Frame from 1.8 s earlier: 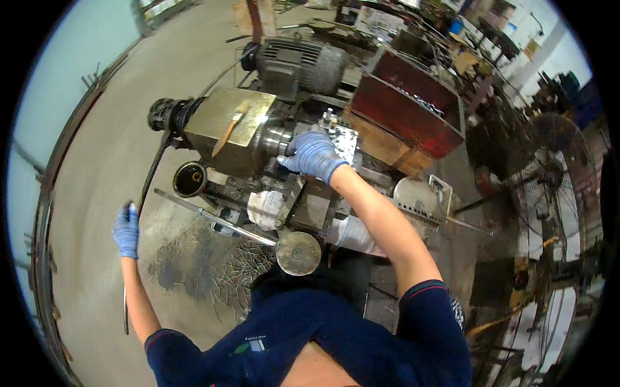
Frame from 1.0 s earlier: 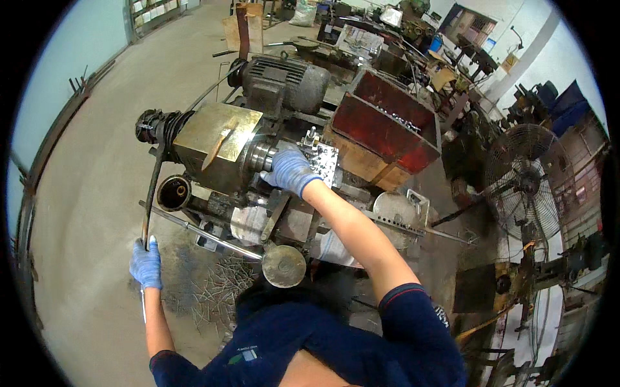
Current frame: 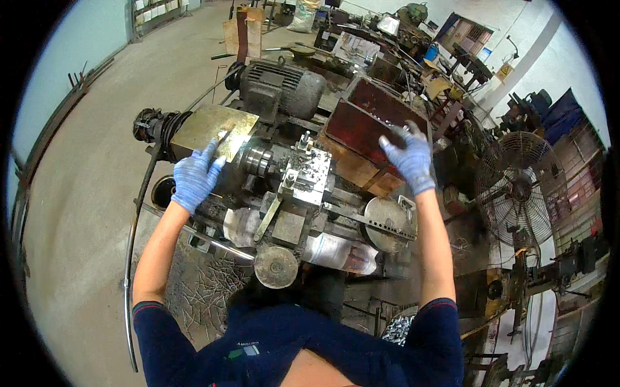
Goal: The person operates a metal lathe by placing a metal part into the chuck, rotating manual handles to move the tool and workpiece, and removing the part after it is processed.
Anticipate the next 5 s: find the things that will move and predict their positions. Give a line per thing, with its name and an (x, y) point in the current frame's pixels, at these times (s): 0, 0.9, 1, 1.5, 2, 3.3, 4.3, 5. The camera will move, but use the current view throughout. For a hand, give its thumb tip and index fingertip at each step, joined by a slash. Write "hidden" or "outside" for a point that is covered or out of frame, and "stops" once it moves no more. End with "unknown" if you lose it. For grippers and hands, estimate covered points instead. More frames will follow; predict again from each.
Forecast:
long curved clamping lever: (131, 242) (131, 242) (131, 242) (131, 242) (131, 242) (131, 242) (130, 237) (128, 260)
small metal part: hidden hidden hidden hidden hidden (315, 238) (281, 164) hidden
left hand: (221, 158)/(213, 139) (231, 155)/(229, 146) (219, 150)/(216, 139) (214, 208)/(209, 204) (221, 218)/(211, 223) (320, 234)/(326, 252) (130, 238)/(122, 235) (136, 269)/(128, 272)
right hand: (383, 143)/(394, 132) (400, 251)/(405, 246) (409, 258)/(415, 257) (424, 318)/(425, 327) (406, 311)/(411, 310) (321, 263)/(322, 251) (266, 179)/(284, 172) (261, 182)/(274, 171)

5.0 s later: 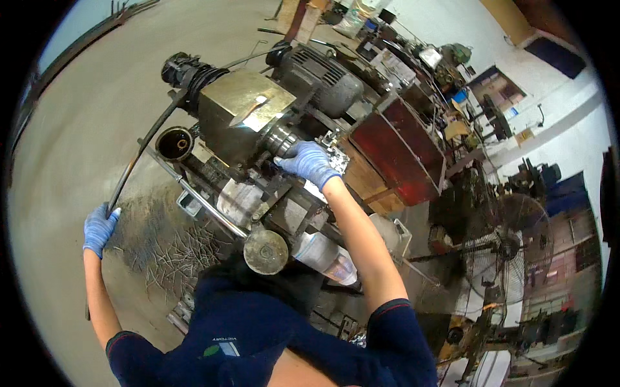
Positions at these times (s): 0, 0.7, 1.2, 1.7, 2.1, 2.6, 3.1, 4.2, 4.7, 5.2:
long curved clamping lever: (114, 198) (95, 159) (104, 168) stops
steel carriage feed lever: (421, 273) (421, 273) (421, 273) (413, 272) (400, 312) (387, 323) (387, 321) (384, 322) (380, 326) (376, 325)
steel tool-holder slide: (333, 160) (333, 160) (333, 160) (333, 160) (324, 167) (324, 167) (323, 165) (323, 166) (326, 165) (331, 167)
steel disc with perforated link bar: (386, 235) (386, 235) (386, 235) (376, 242) (375, 242) (377, 245) (377, 243) (377, 244) (373, 243) (370, 244)
left hand: (117, 211)/(108, 211) (96, 163)/(94, 158) (184, 189)/(184, 191) (151, 165)/(148, 166) (157, 145)/(158, 156) (159, 149)/(163, 158) (159, 148)/(162, 156) (159, 149)/(160, 153) stops
right hand: (276, 163)/(290, 158) (287, 158)/(301, 158) (393, 245)/(398, 247) (408, 278)/(418, 273) (399, 321)/(405, 325) (383, 360)/(391, 364) (383, 359)/(390, 365) (380, 362)/(386, 368) (378, 363)/(381, 370) (374, 367)/(381, 371)

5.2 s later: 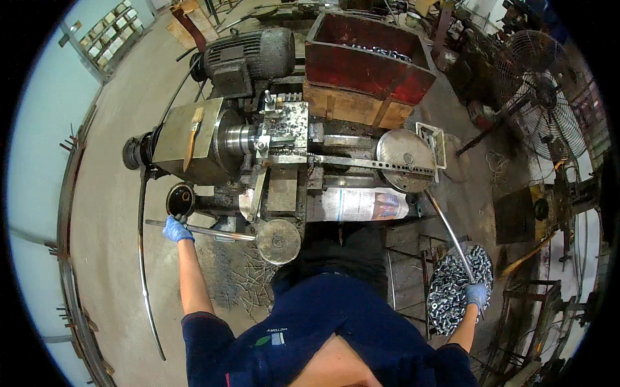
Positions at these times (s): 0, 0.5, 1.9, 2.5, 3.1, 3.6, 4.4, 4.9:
steel carriage feed lever: (453, 240) (452, 242) (452, 245) (464, 168) (446, 165) stops
steel tool-holder slide: (284, 132) (284, 131) (285, 131) (287, 134) (262, 137) (242, 148) stops
steel disc with perforated link bar: (406, 161) (405, 160) (406, 161) (404, 163) (390, 160) stops
left hand: (171, 214)/(174, 213) (171, 215)/(175, 214) (170, 216)/(174, 215) (176, 217)/(179, 217) (179, 212)/(187, 213) (167, 257)/(175, 259) (225, 226)/(223, 226) (224, 233)/(219, 232)
right hand: (469, 287)/(477, 288) (468, 288)/(474, 291) (455, 267)/(463, 267) (466, 172)/(476, 175) (336, 182)/(338, 173) (309, 230)/(308, 208) (317, 248)/(317, 233) (302, 195)/(309, 181)

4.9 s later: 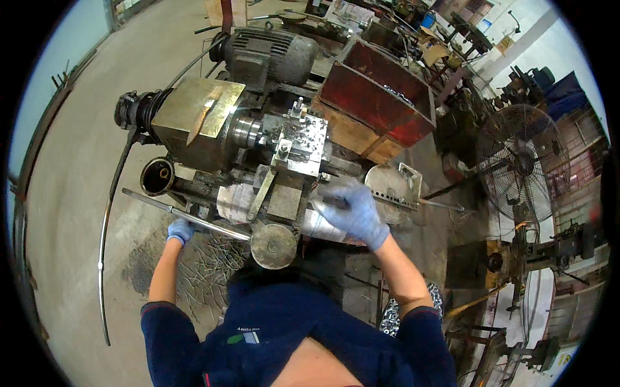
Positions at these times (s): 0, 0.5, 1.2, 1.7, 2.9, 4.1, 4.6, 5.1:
long curved clamping lever: (105, 230) (105, 232) (129, 230) (215, 234) stops
wooden-handled brush: (202, 115) (202, 115) (202, 115) (207, 113) (254, 153) hidden hidden hidden
small metal part: (263, 137) (261, 135) (280, 130) hidden hidden hidden hidden hidden
left hand: (192, 223)/(186, 221) (100, 224)/(99, 231) (136, 232)/(123, 229) (210, 140)/(194, 117) (258, 163)/(254, 159) (209, 199)/(205, 204) stops
right hand: (314, 207)/(321, 194) (247, 148)/(264, 138) (267, 135)/(289, 131) (366, 135)/(377, 121) (387, 236)/(390, 230) (396, 294)/(402, 293) (399, 293)/(403, 292) (398, 288)/(405, 286)

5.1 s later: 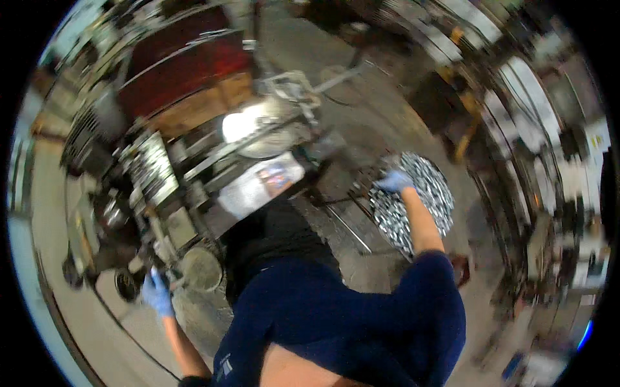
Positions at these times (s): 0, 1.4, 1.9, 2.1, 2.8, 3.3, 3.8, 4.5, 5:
long curved clamping lever: (131, 337) (131, 337) (131, 337) (131, 337) (144, 363) (126, 364) (133, 353) stops
steel disc with perforated link bar: (260, 129) (260, 129) (260, 129) (260, 129) (260, 129) (260, 129) (260, 129) (260, 129) (280, 122)
small metal part: hidden (187, 245) (153, 259) (134, 221) hidden hidden (129, 201) stops
left hand: (153, 269)/(157, 273) (186, 236)/(192, 236) (150, 264)/(156, 257) (120, 314)/(123, 310) (159, 347)/(161, 352) (143, 367)/(139, 365) (152, 363)/(154, 366) (174, 288)/(170, 287) (150, 312)/(151, 311)
right hand: (377, 184)/(385, 175) (200, 270)/(196, 253) (165, 266)/(162, 250) (142, 230)/(142, 209) (136, 219)/(137, 201) (133, 219)/(139, 198) (124, 190)/(132, 174) (296, 141)/(305, 135) (338, 100)/(338, 79)

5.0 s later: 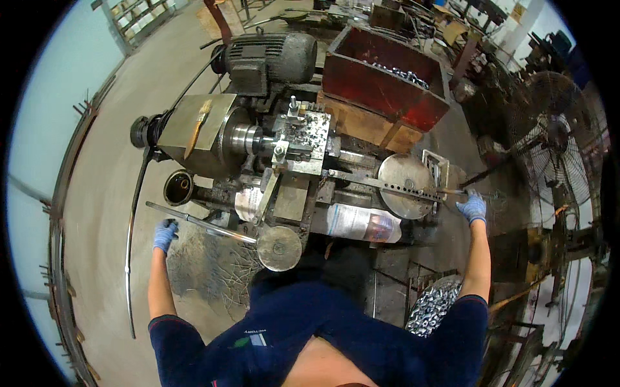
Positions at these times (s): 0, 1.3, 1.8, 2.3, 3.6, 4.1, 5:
steel carriage feed lever: (463, 192) (455, 262) (454, 261) (454, 264) (451, 270) (449, 271) (445, 275)
left hand: (176, 221)/(175, 220) (177, 200)/(180, 202) stops
right hand: (458, 206)/(469, 189) (464, 304)/(472, 304) (462, 306)/(470, 310) (460, 307)/(468, 310) (454, 314)/(462, 316) (453, 314)/(460, 318) (445, 305)/(454, 309)

